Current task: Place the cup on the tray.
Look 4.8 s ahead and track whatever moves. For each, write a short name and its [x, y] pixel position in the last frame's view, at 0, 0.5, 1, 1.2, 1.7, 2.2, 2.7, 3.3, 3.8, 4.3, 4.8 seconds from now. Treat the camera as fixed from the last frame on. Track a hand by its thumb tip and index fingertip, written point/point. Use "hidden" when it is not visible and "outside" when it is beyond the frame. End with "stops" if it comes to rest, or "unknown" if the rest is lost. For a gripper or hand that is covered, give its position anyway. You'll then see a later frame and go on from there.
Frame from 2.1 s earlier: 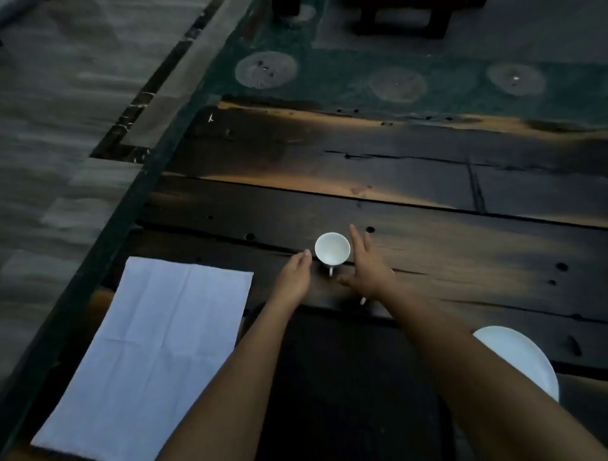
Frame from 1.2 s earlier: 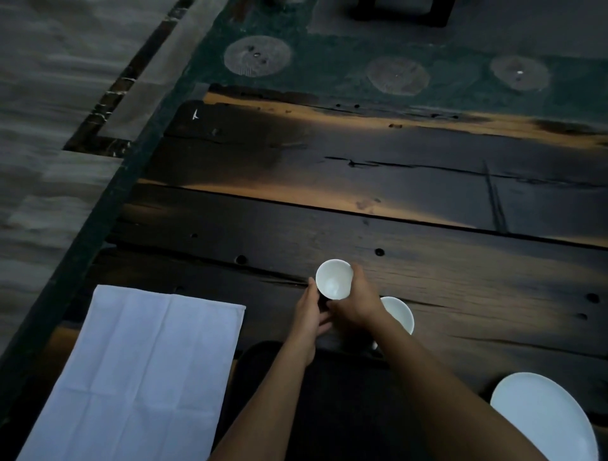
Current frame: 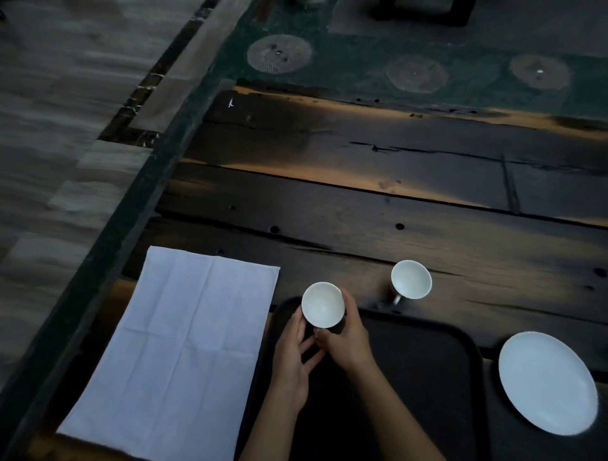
white cup: [323, 305] [305, 322] [304, 326] stops
white cup: [410, 280] [410, 280] [410, 280] [410, 280] [410, 280] [410, 280] [410, 280] [410, 280] [409, 277] [421, 290] [442, 340]
left hand: [302, 314]/[308, 303] [292, 336]/[290, 321] [291, 339]/[288, 325] [292, 339]/[290, 326] [282, 352]/[278, 340] [288, 359]/[294, 353] [365, 332]/[367, 327] [397, 274]/[387, 272] [397, 268]/[401, 271] [408, 292]/[416, 288] [429, 348]/[426, 336]
right hand: [320, 336]/[332, 291] [300, 350]/[315, 306] [297, 352]/[314, 311] [300, 353]/[314, 311] [305, 363]/[342, 321] [347, 375]/[386, 336] [404, 349]/[435, 311] [407, 308]/[436, 278] [395, 295]/[416, 270] [412, 314]/[425, 287] [431, 365]/[454, 336]

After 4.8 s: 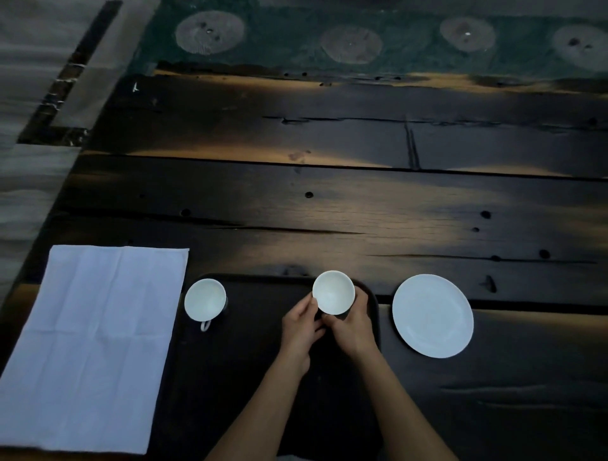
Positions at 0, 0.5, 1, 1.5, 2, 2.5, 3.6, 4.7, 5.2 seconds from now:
white cup: [333, 293] [341, 303] stops
white plate: [432, 316] [432, 316] [432, 316] [432, 316] [432, 316] [432, 316] [435, 314] [405, 393] [335, 433]
left hand: [317, 301]/[318, 291] [326, 312]/[325, 302] [328, 311]/[327, 301] [326, 322]/[321, 315] [317, 350]/[315, 338] [358, 373]/[359, 363] [408, 318]/[397, 314] [362, 409]/[359, 404] [292, 447]/[299, 430]
right hand: [324, 317]/[346, 288] [332, 323]/[353, 296] [334, 322]/[354, 294] [336, 334]/[369, 294] [355, 367]/[395, 320] [410, 382]/[453, 338] [465, 313]/[467, 300] [442, 378]/[438, 374] [382, 428]/[377, 417]

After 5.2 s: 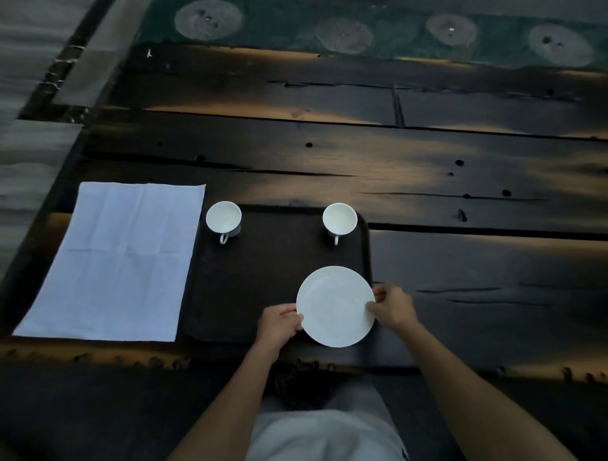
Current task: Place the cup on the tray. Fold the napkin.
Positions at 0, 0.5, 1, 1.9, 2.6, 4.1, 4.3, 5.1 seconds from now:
white plate: [335, 306] [329, 297] [328, 298] [329, 297] [324, 287] stops
white cloth napkin: [119, 257] [119, 257] [119, 257] [119, 257] [119, 257] [134, 263] [137, 261] [122, 250]
left hand: [300, 319]/[305, 309] [298, 307]/[297, 298] [297, 307]/[296, 297] [299, 306]/[299, 297] [165, 327]/[161, 319] [106, 286]/[69, 283] [121, 292]/[72, 290] [74, 301]/[45, 256]
right hand: [373, 308]/[368, 300] [369, 296]/[364, 298] [369, 283]/[367, 285] [369, 284]/[367, 289] [231, 295]/[245, 271] [131, 229]/[135, 205] [130, 232]/[111, 199] [142, 233]/[128, 185]

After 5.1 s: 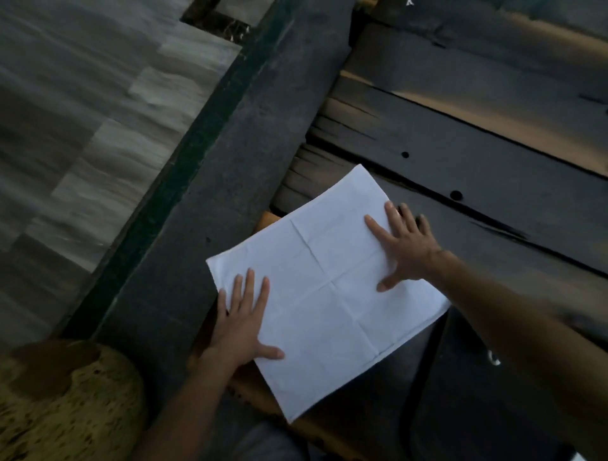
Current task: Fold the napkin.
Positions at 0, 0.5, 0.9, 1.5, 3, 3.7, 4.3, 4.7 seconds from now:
white cloth napkin: [328, 285] [335, 272] [345, 273] [344, 273] [350, 259] [333, 287] stops
left hand: [288, 353]/[261, 275] [265, 292]/[287, 222] [270, 265]/[313, 204] [306, 273]/[312, 221] [320, 149]/[320, 148] [245, 254]/[252, 249] [235, 297]/[240, 288] [234, 300]/[238, 287]
right hand: [375, 291]/[369, 214] [370, 305]/[416, 240] [372, 329]/[434, 267] [371, 290]/[403, 261] [470, 214]/[467, 207] [423, 357]/[421, 346] [407, 382]/[406, 374] [406, 390]/[404, 379]

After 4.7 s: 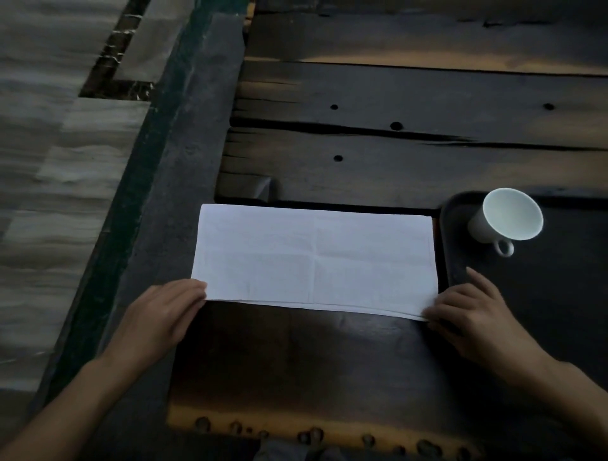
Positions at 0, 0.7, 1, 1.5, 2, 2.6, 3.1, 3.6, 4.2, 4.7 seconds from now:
white cloth napkin: [315, 260] [315, 260] [313, 262] [313, 262] [313, 262] [314, 263] [331, 259] [331, 264] [329, 266] [328, 259]
left hand: [201, 310]/[204, 298] [245, 297]/[243, 271] [316, 250]/[311, 215] [269, 250]/[259, 215] [268, 248]/[254, 215] [280, 316]/[251, 283] [277, 259]/[267, 224] [304, 222]/[293, 191] [327, 231]/[323, 196] [325, 207]/[325, 177]
right hand: [437, 330]/[429, 318] [391, 298]/[392, 289] [319, 243]/[327, 213] [363, 250]/[382, 218] [365, 267]/[383, 232] [365, 254]/[377, 216] [374, 311]/[402, 271] [308, 389]/[337, 353] [310, 334]/[326, 296] [340, 224]/[358, 192]

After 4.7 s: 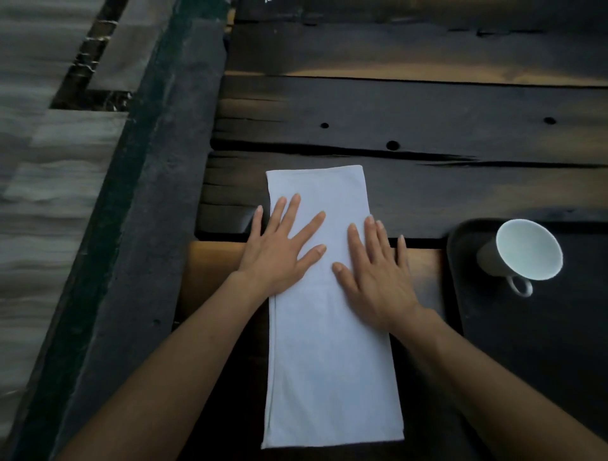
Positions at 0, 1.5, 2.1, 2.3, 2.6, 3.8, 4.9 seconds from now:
white cloth napkin: [326, 302] [324, 266] [327, 344] [330, 352] [326, 341] stops
left hand: [321, 243]/[319, 208] [287, 162]/[289, 160] [268, 284]/[279, 266] [266, 389]/[280, 368] [269, 422]/[279, 402] [281, 442]/[272, 390] [321, 308]/[311, 268]
right hand: [338, 262]/[356, 224] [364, 166]/[362, 171] [411, 292]/[401, 279] [412, 373]/[401, 354] [398, 404]/[389, 386] [388, 445]/[394, 401] [359, 358]/[385, 318]

